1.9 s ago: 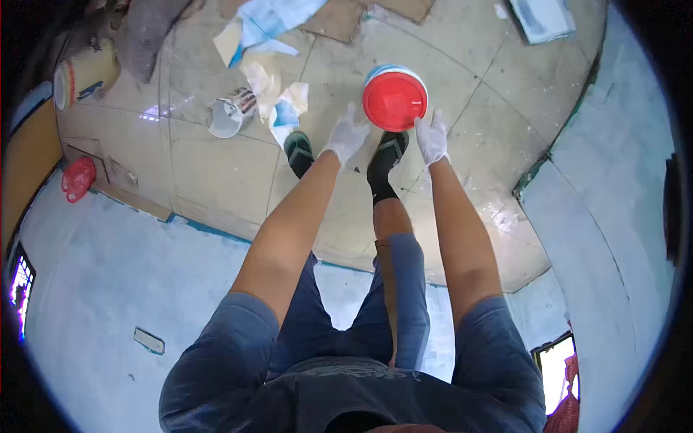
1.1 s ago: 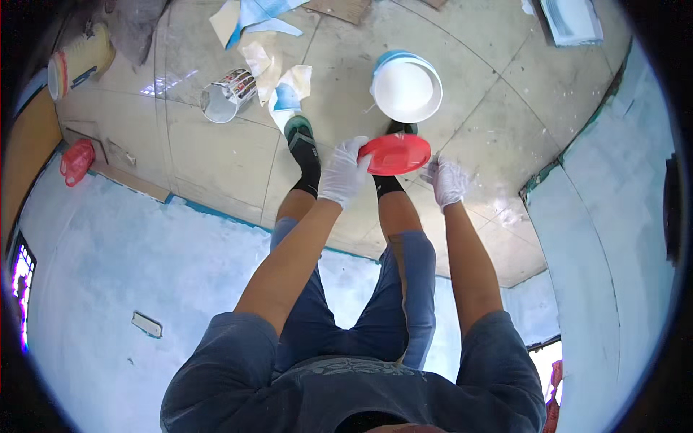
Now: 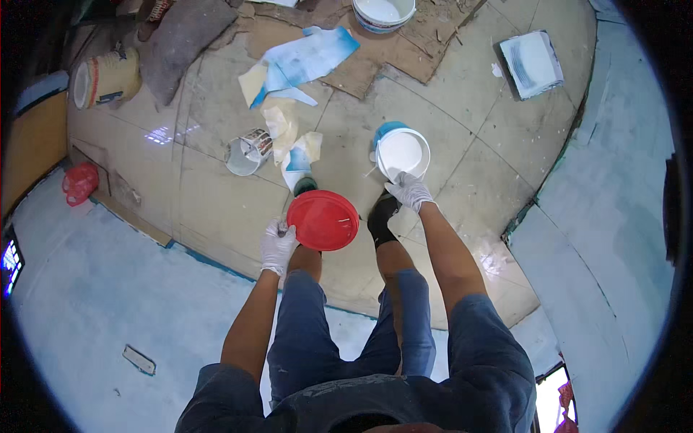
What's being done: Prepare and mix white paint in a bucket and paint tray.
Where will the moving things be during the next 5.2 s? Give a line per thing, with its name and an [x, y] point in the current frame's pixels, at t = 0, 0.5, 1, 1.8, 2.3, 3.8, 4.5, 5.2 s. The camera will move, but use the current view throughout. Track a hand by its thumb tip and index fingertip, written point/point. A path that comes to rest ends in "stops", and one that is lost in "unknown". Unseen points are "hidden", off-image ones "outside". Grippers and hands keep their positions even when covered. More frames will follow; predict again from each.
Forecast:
red bucket lid: [323, 220] [301, 243] [309, 264] [327, 143] [323, 47] [340, 54] stops
blue-labelled paint bucket with white handle: [401, 153] [430, 159] [481, 148] [463, 20] outside [415, 2] stops
left hand: [292, 228]/[287, 222] [265, 263]/[259, 263] [276, 299]/[269, 295] [309, 177]/[299, 182] [332, 61]/[323, 58] outside outside outside
right hand: [391, 179]/[401, 174] [428, 175]/[432, 169] [491, 151]/[496, 148] [479, 0]/[482, 8] outside [542, 83]/[533, 81] [542, 86]/[539, 89] [548, 86]/[542, 86]

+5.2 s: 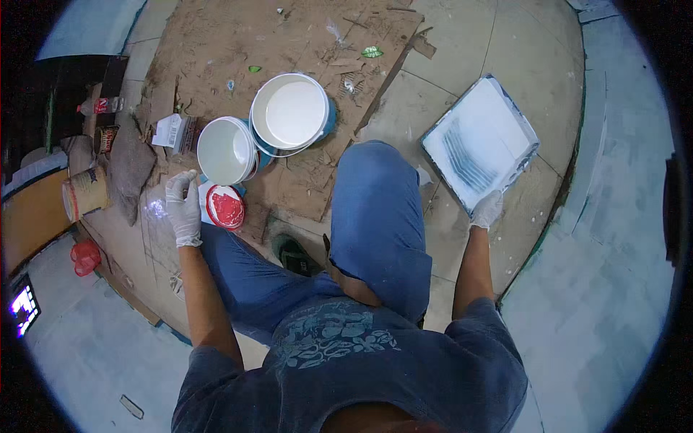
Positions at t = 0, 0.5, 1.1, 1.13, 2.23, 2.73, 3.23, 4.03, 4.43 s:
blue paint tray: [481, 146] [471, 135] [454, 129] [454, 128] [435, 66] [370, 106] [304, 177] [286, 197] [285, 196]
left hand: [193, 182]/[193, 174] [205, 179]/[205, 169] [397, 129]/[387, 110] [400, 128]/[389, 110] [354, 99]/[347, 73] [283, 204]/[272, 171] [261, 271]/[247, 244] [260, 272]/[247, 250] [263, 267]/[251, 246]
right hand: [499, 192]/[493, 188] [497, 181]/[491, 178] [489, 172]/[483, 170] [490, 172]/[483, 170] [521, 114]/[509, 107] [496, 131]/[482, 123] [424, 171]/[409, 160] [370, 177]/[363, 163] [358, 181]/[356, 163]

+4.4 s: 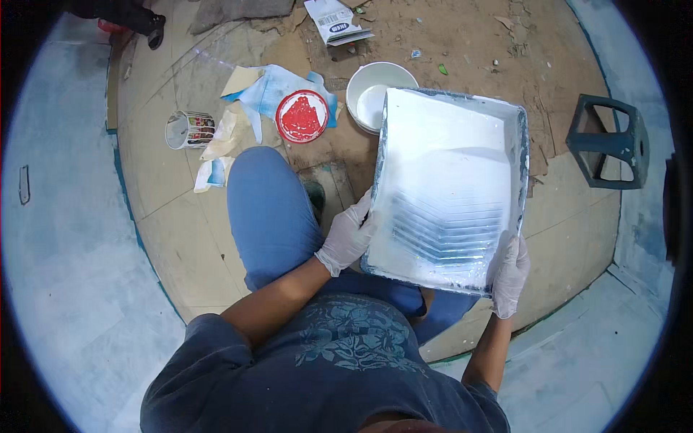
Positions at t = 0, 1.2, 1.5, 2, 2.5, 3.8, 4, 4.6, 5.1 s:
blue paint tray: [448, 192] [442, 186] [442, 189] [436, 189] [417, 156] [332, 84] [323, 84] [324, 82] [357, 87]
left hand: [378, 216]/[379, 190] [370, 205]/[372, 182] [370, 206]/[373, 183] [366, 204]/[372, 185] [350, 183]/[360, 166] [327, 153]/[337, 158] [326, 155]/[336, 159] [327, 156]/[337, 155] [324, 154]/[339, 153]
right hand: [514, 241]/[509, 228] [519, 233]/[513, 221] [521, 230]/[515, 218] [525, 225]/[522, 209] [515, 177]/[512, 156] outside/[347, 0] outside [306, 1]/outside [409, 6]/[400, 17]

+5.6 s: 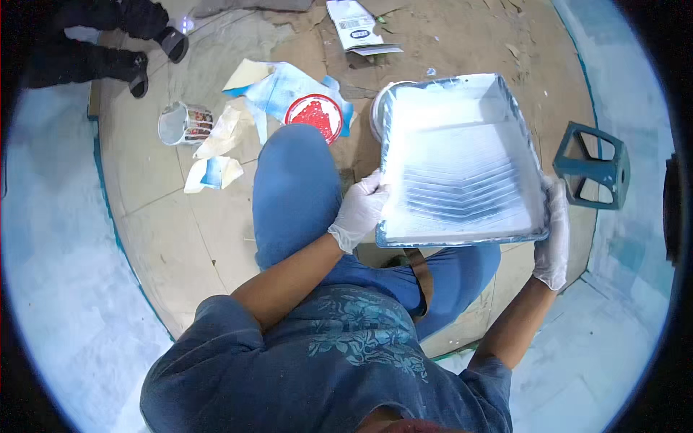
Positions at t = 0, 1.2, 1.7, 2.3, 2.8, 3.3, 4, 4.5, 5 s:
blue-labelled paint bucket with white handle: [468, 165] [468, 165] [482, 169] [470, 165] [466, 206] [415, 208] [360, 132] [373, 118] [378, 117]
blue paint tray: [459, 165] [539, 141] [524, 150] [512, 159] stops
left hand: [391, 188]/[396, 176] [470, 179]/[466, 170] [500, 197]/[498, 182] [448, 202]/[452, 194] [417, 197]/[417, 203] [395, 181]/[420, 182] [311, 147]/[321, 146] [305, 126]/[312, 133] [311, 115]/[310, 125]
right hand: [559, 185]/[536, 174] [539, 185]/[539, 182] [532, 194]/[527, 189] [498, 177]/[490, 186] [498, 211]/[492, 222] [458, 239]/[455, 246] [413, 151]/[405, 147] [430, 126]/[424, 120] [440, 121]/[432, 117]

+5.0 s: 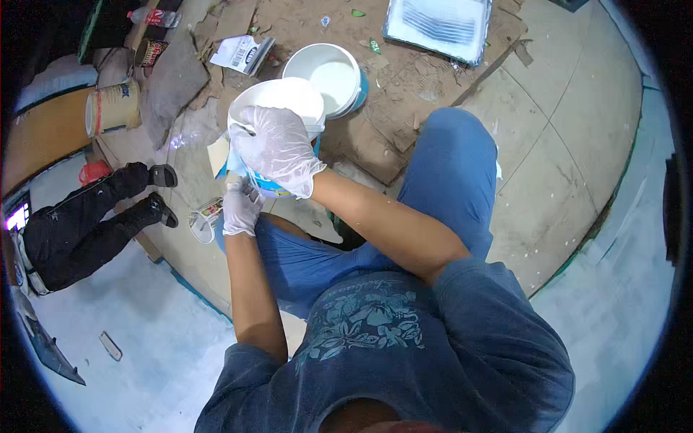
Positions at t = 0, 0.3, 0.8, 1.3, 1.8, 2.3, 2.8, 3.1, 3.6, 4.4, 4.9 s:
left hand: [237, 174]/[248, 175] [235, 176]/[245, 174] [231, 176]/[243, 173] [229, 173]/[241, 172] stops
right hand: [237, 129]/[241, 127] [240, 128]/[243, 128] [241, 127]/[245, 127] [243, 120]/[248, 123] [243, 114]/[248, 117] [244, 113]/[248, 115] [244, 109]/[248, 113] [244, 107]/[248, 111] [246, 103]/[249, 107] [244, 103]/[250, 104] [245, 97]/[252, 101]

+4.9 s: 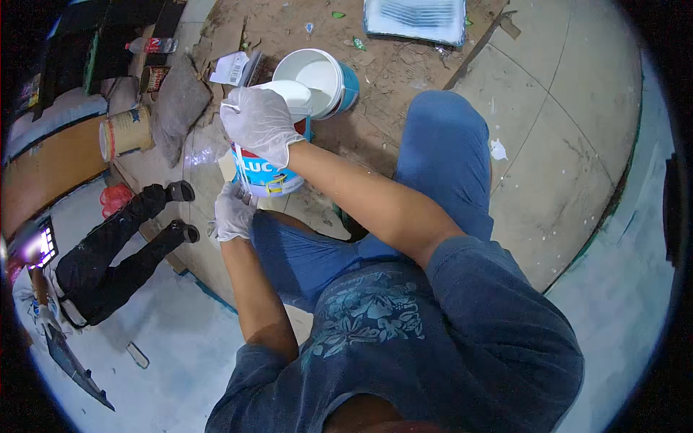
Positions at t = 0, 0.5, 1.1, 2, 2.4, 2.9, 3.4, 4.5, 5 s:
red bucket lid: hidden hidden hidden hidden [284, 153] [284, 153] [286, 153] [185, 147] [378, 107]
blue-labelled paint bucket with white handle: [269, 131] [269, 131] [269, 135] [292, 161] [328, 169] [364, 99] [342, 112] [385, 100] [416, 99]
left hand: [226, 181]/[242, 179] [278, 176]/[272, 162] [253, 172]/[260, 157] [262, 171]/[267, 155] [174, 181]/[183, 169] [264, 172]/[268, 172] [269, 170]/[274, 174] [195, 177]/[187, 168] [372, 150]/[376, 135]
right hand: [229, 110]/[237, 113] [200, 160]/[211, 158] [199, 160]/[211, 160] [230, 213]/[245, 206] [329, 143]/[343, 157] [402, 68]/[402, 74] [378, 88]/[376, 95] [412, 74]/[413, 73] [435, 74]/[436, 76]

